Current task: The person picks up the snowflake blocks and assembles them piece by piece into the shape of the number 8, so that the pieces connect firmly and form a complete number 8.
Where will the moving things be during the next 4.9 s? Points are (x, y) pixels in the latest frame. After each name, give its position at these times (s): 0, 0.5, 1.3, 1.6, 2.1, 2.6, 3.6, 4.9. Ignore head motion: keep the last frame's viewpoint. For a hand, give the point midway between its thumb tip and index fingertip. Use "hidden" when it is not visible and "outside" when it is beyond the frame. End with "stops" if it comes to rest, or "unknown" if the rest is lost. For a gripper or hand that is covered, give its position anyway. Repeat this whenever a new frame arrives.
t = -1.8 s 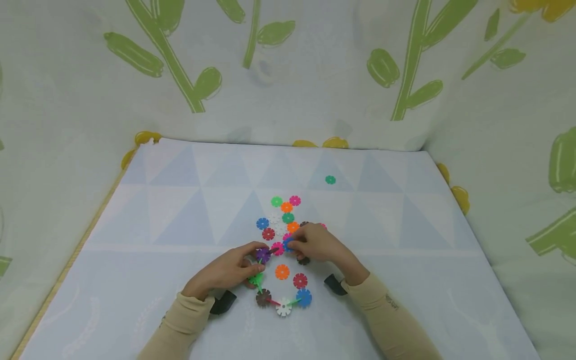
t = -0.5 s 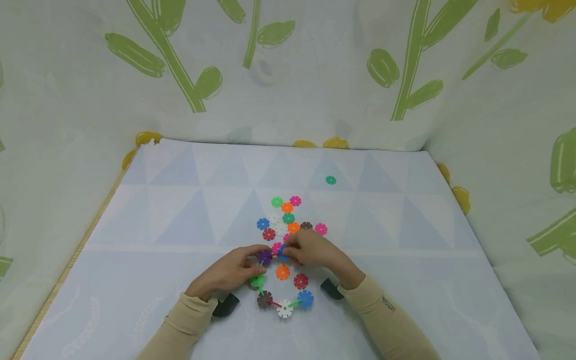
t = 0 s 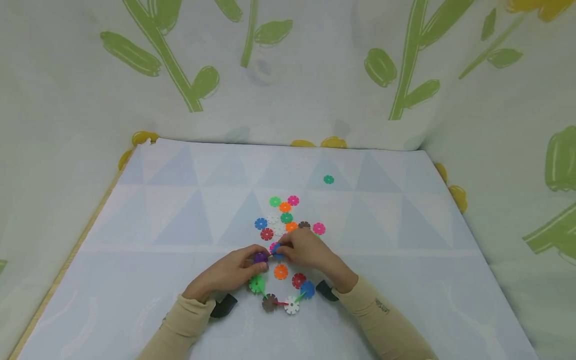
pink snowflake block: (319, 228) (319, 228) (319, 228) (319, 228) (317, 228) (321, 224) (293, 232) (279, 246)
right hand: (274, 254) (268, 255) (339, 225) (332, 228) (318, 231) (321, 227) (291, 239) (275, 252)

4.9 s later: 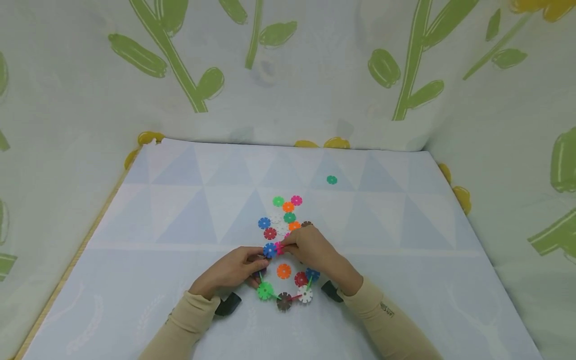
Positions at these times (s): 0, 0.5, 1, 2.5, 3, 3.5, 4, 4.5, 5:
multicolored snowflake block chain: (265, 291) (268, 294) (272, 298) stops
pink snowflake block: (282, 245) (279, 247) (274, 250) hidden hidden hidden hidden hidden (274, 254)
brown snowflake block: (307, 224) (307, 224) (307, 224) (307, 224) (307, 226) (309, 222) (298, 232) (289, 245) (285, 247)
right hand: (278, 251) (277, 252) (285, 247) (316, 226) (307, 228) (306, 226) (297, 239) (287, 253) (284, 255)

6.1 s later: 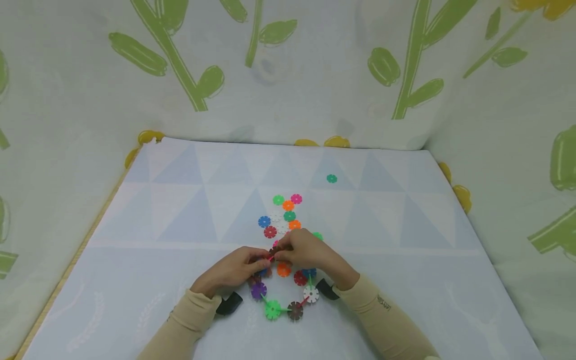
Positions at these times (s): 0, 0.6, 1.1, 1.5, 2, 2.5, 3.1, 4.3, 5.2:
light green snowflake block: (317, 236) (317, 236) (317, 236) (317, 236) (314, 238) (313, 239) (303, 235) (279, 248) (272, 252)
right hand: (273, 260) (293, 237) (339, 226) (333, 231) (313, 242) (314, 243) (300, 241) (278, 254) (273, 255)

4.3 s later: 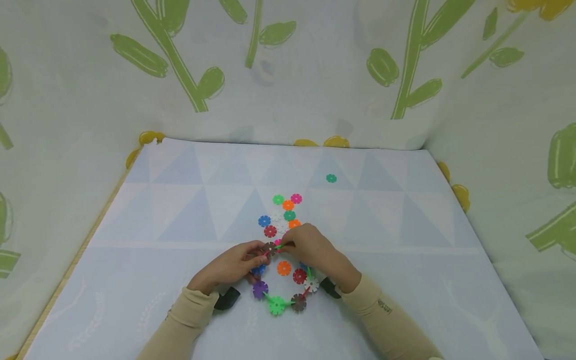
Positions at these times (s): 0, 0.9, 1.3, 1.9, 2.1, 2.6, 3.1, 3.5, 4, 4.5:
blue snowflake block: (258, 268) (256, 275) (255, 275) (255, 275) (255, 274) (255, 275) (255, 275) (255, 275) (253, 279) (253, 280)
pink snowflake block: (265, 258) hidden hidden hidden hidden hidden hidden hidden (256, 268) (258, 269)
brown snowflake block: (269, 249) (264, 252) (263, 253) (263, 253) (263, 252) (262, 253) (263, 253) (262, 252) (262, 260) (262, 261)
red snowflake block: (324, 251) (324, 251) (324, 251) (324, 251) (324, 251) (323, 250) (319, 254) (315, 244) (288, 240) (280, 247)
right hand: (278, 253) (273, 254) (313, 228) (340, 240) (335, 244) (323, 253) (319, 260) (312, 251) (284, 243) (277, 250)

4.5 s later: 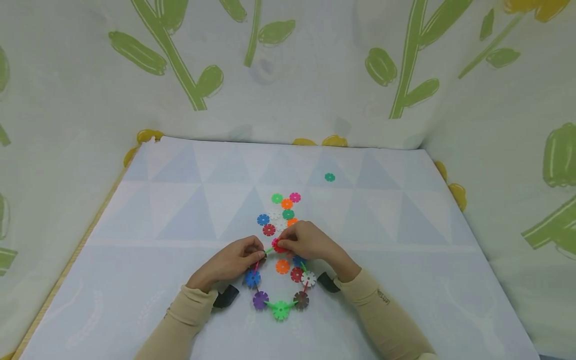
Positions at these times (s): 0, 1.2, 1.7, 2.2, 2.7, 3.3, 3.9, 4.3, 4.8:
multicolored snowflake block chain: (281, 310) (283, 313) (284, 312) (285, 315) (283, 320) (283, 325) (292, 312) stops
blue snowflake block: (252, 278) (253, 281) (254, 281) (254, 285) (253, 288) (253, 291) stops
light green snowflake block: (270, 251) (271, 255) (271, 255) (271, 257) stops
red snowflake block: (279, 245) (279, 251) (279, 251) (280, 253) (276, 254) stops
left hand: (262, 256) (266, 257) (265, 259) (266, 261) (263, 264) stops
right hand: (276, 249) (277, 254) (275, 253) (296, 260) (304, 275) (292, 277) (289, 264) (288, 264) (293, 257)

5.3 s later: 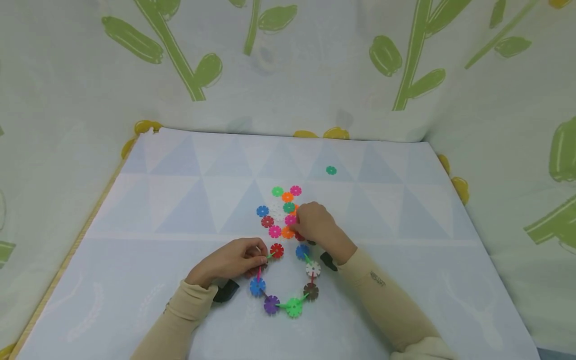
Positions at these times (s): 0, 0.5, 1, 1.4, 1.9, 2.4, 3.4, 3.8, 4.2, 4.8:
multicolored snowflake block chain: (294, 308) (294, 307) (293, 307) (292, 306) (293, 306) (297, 302) (304, 297) (306, 297) stops
brown snowflake block: (309, 243) (309, 243) (313, 237) (310, 235) (295, 236) (284, 238) (280, 240) stops
left hand: (264, 263) (265, 263) (265, 260) (265, 259) (269, 250) (269, 248) (269, 251) stops
right hand: (294, 232) (314, 228) (312, 245) (308, 242) (293, 243) (283, 245) (279, 248) (280, 247) (277, 250) (293, 249)

